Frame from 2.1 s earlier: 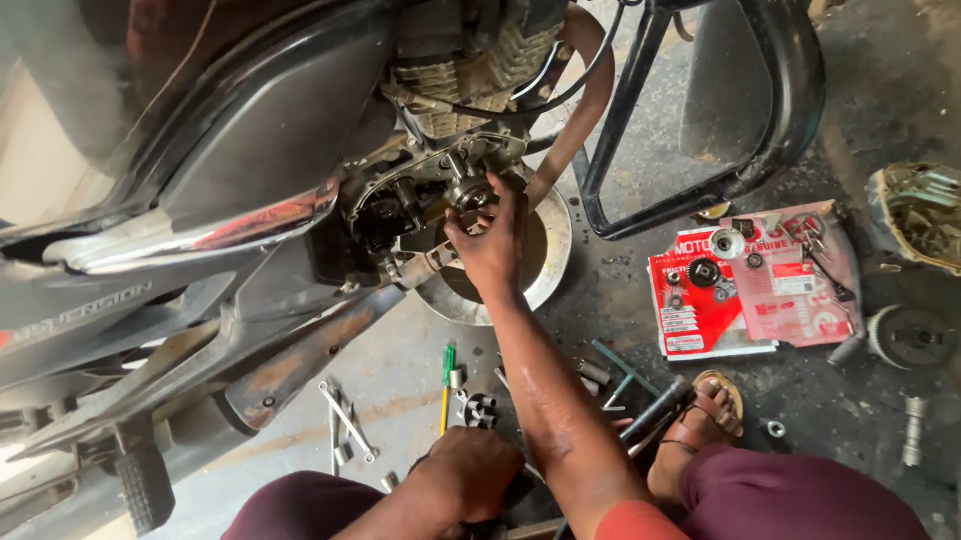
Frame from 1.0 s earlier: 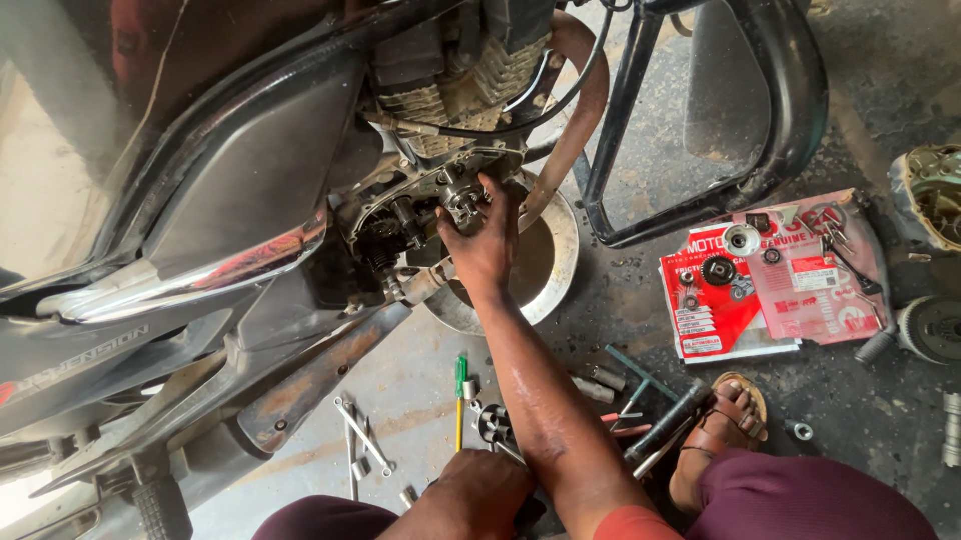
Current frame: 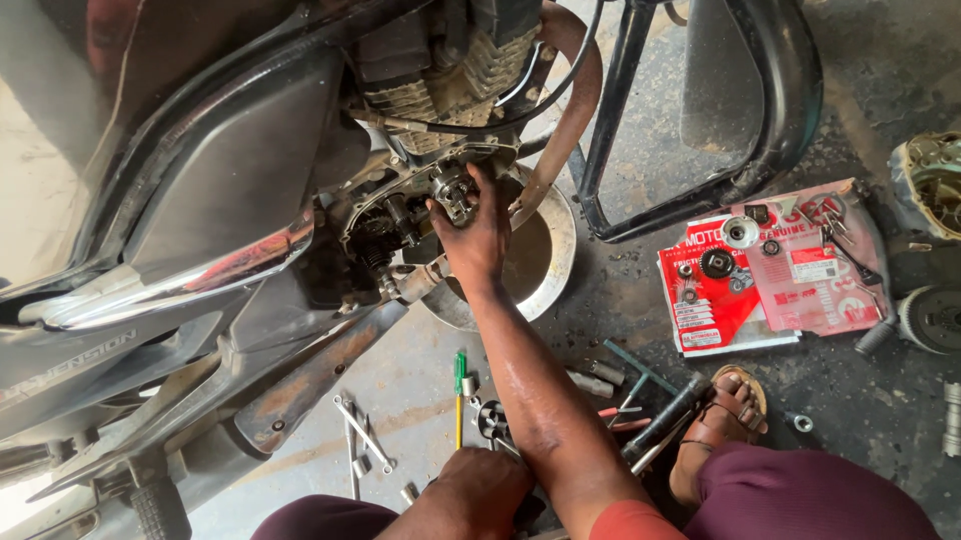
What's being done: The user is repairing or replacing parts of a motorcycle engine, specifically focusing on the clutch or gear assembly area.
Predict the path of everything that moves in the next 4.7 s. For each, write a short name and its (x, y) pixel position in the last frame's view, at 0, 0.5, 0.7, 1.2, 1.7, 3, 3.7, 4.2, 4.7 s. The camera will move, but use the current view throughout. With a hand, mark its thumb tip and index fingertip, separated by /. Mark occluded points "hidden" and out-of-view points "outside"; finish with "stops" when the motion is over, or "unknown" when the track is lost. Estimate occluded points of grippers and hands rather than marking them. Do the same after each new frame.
round steel rotor hub: (452, 187) (453, 181) (456, 182) (462, 179) (472, 176) (453, 182) stops
round metal oil drain pan: (497, 251) (497, 251) (497, 251) (497, 251) (497, 251) (497, 251) (477, 250) (480, 237) (473, 222)
black cloth rag: (529, 507) (531, 510) (530, 514) (529, 522) (524, 522) (497, 494) (472, 459) (513, 464) (518, 452)
left hand: (514, 519)/(509, 505) (514, 521)/(514, 511) (519, 522)/(514, 510) (525, 524)/(518, 512) (507, 524)/(519, 515) (506, 497)/(515, 483) (485, 479)/(493, 453) (505, 514)/(518, 474) (532, 485)/(533, 457)
right hand: (429, 206)/(471, 165) (432, 201)/(475, 161) (433, 201)/(477, 160) (440, 196)/(488, 162) (447, 193)/(494, 157) (508, 206)/(493, 199) (512, 312)/(511, 308) (499, 300)/(503, 300) (486, 271)/(489, 270)

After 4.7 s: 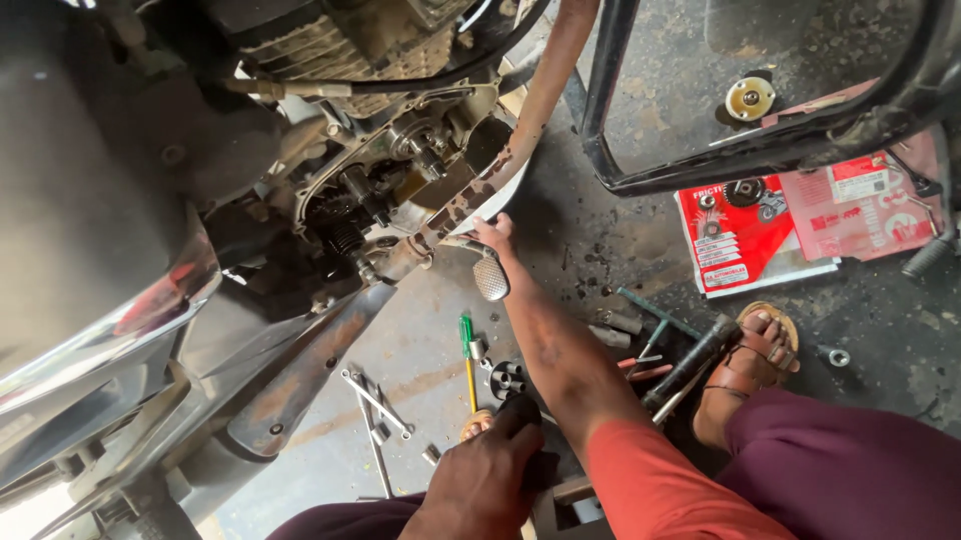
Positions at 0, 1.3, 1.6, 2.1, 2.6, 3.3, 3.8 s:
round steel rotor hub: (414, 135) (414, 135) (414, 135) (414, 135) (412, 149) (410, 155) (408, 162)
black cloth rag: (524, 426) (457, 363) (515, 380) stops
small dark toothed gear: hidden (461, 333) (474, 328) (444, 303) hidden hidden hidden
left hand: (537, 478)/(535, 445) (442, 336)/(440, 334) (463, 362)/(446, 335) (454, 302)/(444, 288) (372, 185)/(374, 172) (355, 198)/(376, 188) (382, 199)/(383, 190)
right hand: (475, 216)/(478, 213) (467, 359)/(450, 316) (480, 354)/(461, 313) (484, 289)/(486, 275) (432, 161)/(430, 125) (421, 168)/(418, 140) (423, 173)/(416, 149)

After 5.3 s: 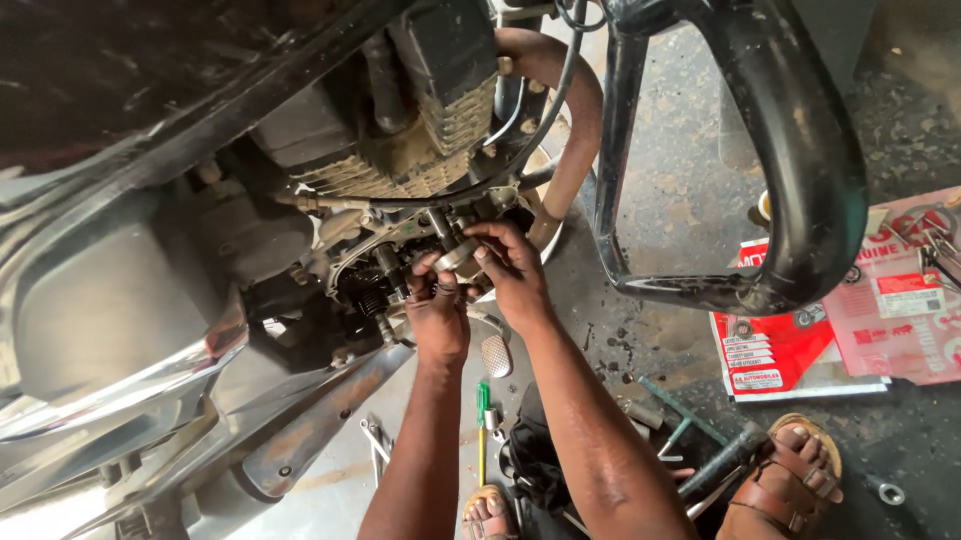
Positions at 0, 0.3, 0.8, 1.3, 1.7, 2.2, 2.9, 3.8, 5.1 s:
round steel rotor hub: (458, 256) (472, 271) (484, 278) (437, 351) (449, 350) (438, 340) (441, 348) (446, 351) (458, 351)
left hand: (443, 273)/(435, 258) (460, 286)/(449, 264) (481, 299)/(478, 276) (427, 374)/(424, 351) (439, 372)/(435, 357) (421, 368)/(415, 347) (423, 373)/(423, 351) (428, 375)/(428, 354) (439, 375)/(436, 354)
right hand: (475, 252)/(469, 234) (490, 266)/(490, 250) (502, 262)/(497, 248) (449, 210)/(458, 195) (448, 205)/(459, 197) (467, 218)/(475, 202) (441, 219)/(442, 205) (444, 216)/(443, 209) (447, 233)/(439, 212)

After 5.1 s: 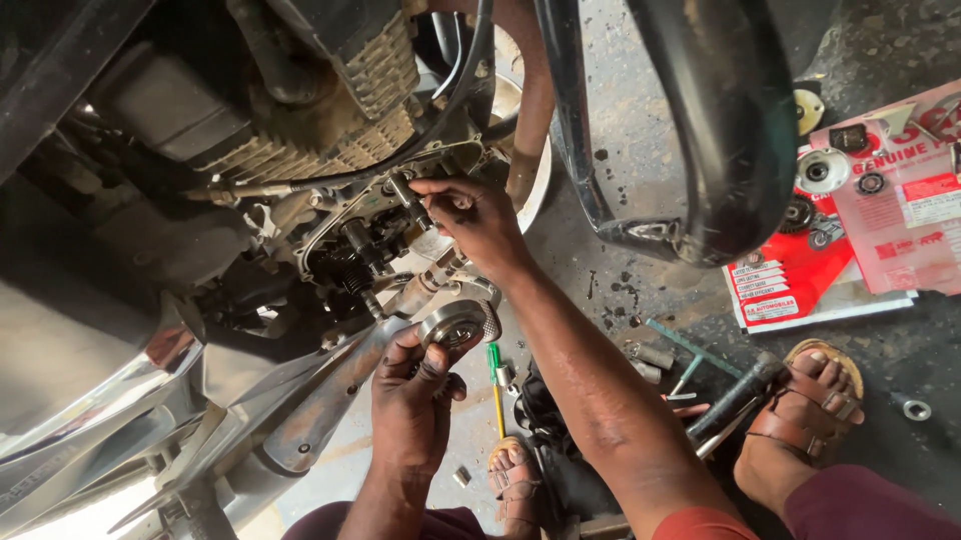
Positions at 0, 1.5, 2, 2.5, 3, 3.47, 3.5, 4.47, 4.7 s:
right hand: (428, 204)/(416, 184) (414, 189)/(414, 179) (421, 194)/(415, 180) (413, 186)/(413, 177) (415, 171)/(414, 165) (406, 182)/(405, 174) (406, 183)/(404, 175) (417, 174)/(413, 165) (408, 183)/(406, 168)

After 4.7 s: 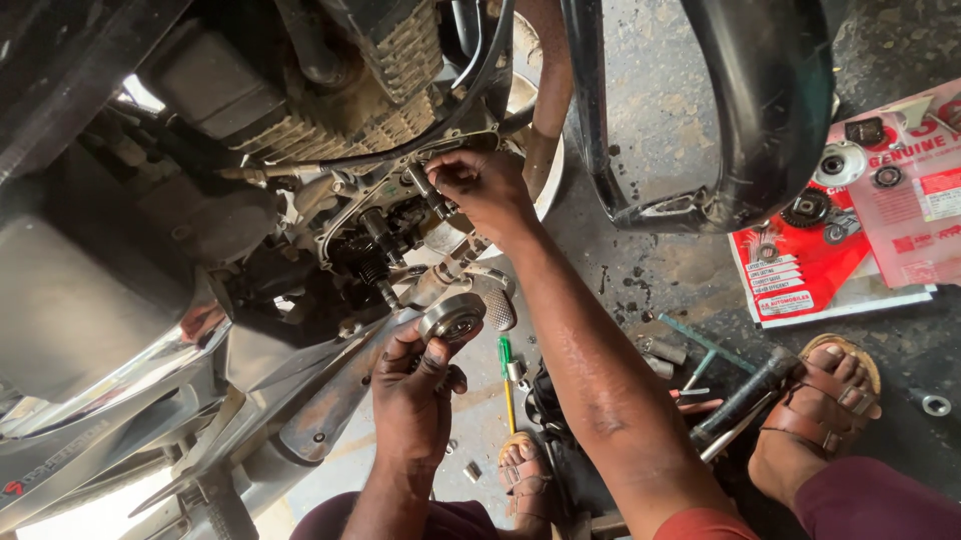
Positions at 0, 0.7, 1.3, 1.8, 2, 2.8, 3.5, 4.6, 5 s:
round steel rotor hub: (452, 318) (435, 292) (471, 295) (482, 288) (489, 283) (487, 296) (453, 271) (424, 311) (440, 299)
small dark toothed gear: hidden (428, 354) (432, 354) (424, 347) (412, 327) (406, 324) (402, 322) hidden hidden
left hand: (438, 343)/(433, 322) (407, 314)/(419, 301) (483, 331)/(456, 322) (487, 331)/(446, 302) (443, 310)/(432, 285) (424, 301)/(434, 283) (437, 295)/(425, 279) (403, 297)/(409, 279) (424, 294)/(425, 271)
right hand: (430, 182)/(428, 168) (458, 318)/(452, 251) (503, 321)/(477, 252) (512, 318)/(483, 242) (525, 302)/(484, 234) (534, 286)/(458, 261) (473, 293)/(482, 245) (442, 353)/(454, 324) (426, 344)/(440, 256)

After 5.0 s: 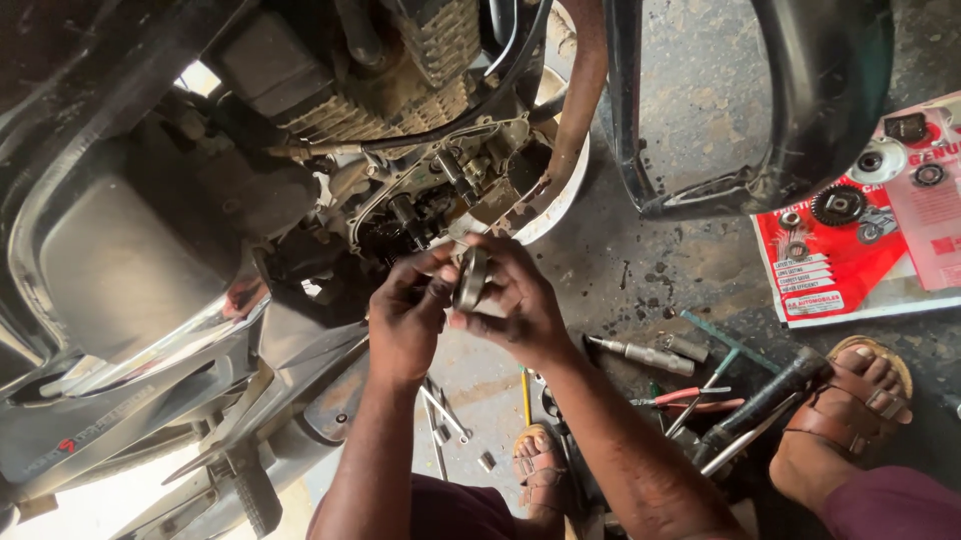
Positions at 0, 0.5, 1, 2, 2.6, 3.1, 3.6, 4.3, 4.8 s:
round steel rotor hub: (470, 280) (486, 198) (481, 194) (476, 185) (485, 177) stops
left hand: (454, 274)/(456, 253) (430, 260)/(429, 244) (437, 259)/(436, 246) (455, 263)/(453, 253) stops
right hand: (455, 323)/(471, 238) (453, 218)/(507, 177) (448, 216)/(500, 171) (441, 199)/(499, 164) (449, 190)/(508, 155) (449, 187)/(514, 156) (444, 188)/(508, 150) stops

